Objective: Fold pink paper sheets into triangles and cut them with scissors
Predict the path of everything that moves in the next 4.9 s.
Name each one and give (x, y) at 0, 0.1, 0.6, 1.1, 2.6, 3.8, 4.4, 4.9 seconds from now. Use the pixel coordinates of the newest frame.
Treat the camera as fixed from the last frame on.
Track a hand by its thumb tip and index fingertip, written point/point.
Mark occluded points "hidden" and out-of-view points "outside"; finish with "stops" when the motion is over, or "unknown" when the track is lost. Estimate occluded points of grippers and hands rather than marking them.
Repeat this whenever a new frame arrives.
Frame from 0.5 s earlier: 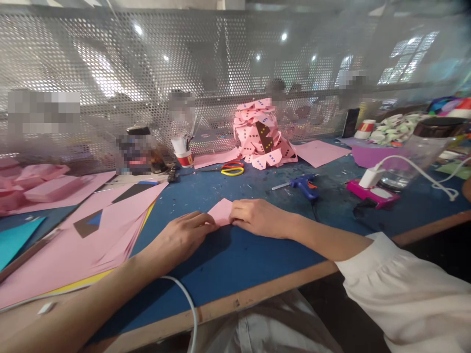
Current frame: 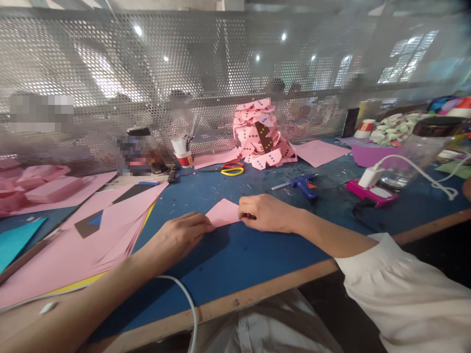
folded pink paper triangle: (223, 213) (224, 213) (224, 213) (224, 213) (223, 214) (216, 198) (219, 182) (232, 193)
left hand: (205, 230)/(215, 233) (204, 230)/(214, 233) (199, 228)/(207, 233) (195, 229)/(201, 235) (174, 233)/(180, 235) (198, 213)/(197, 217) (226, 199)/(228, 206) (226, 202)/(223, 215)
right hand: (246, 217)/(246, 222) (247, 217)/(248, 222) (250, 215)/(249, 219) (250, 215)/(250, 217) (270, 210)/(269, 214) (241, 208)/(244, 209) (239, 191)/(241, 192) (239, 188)/(255, 197)

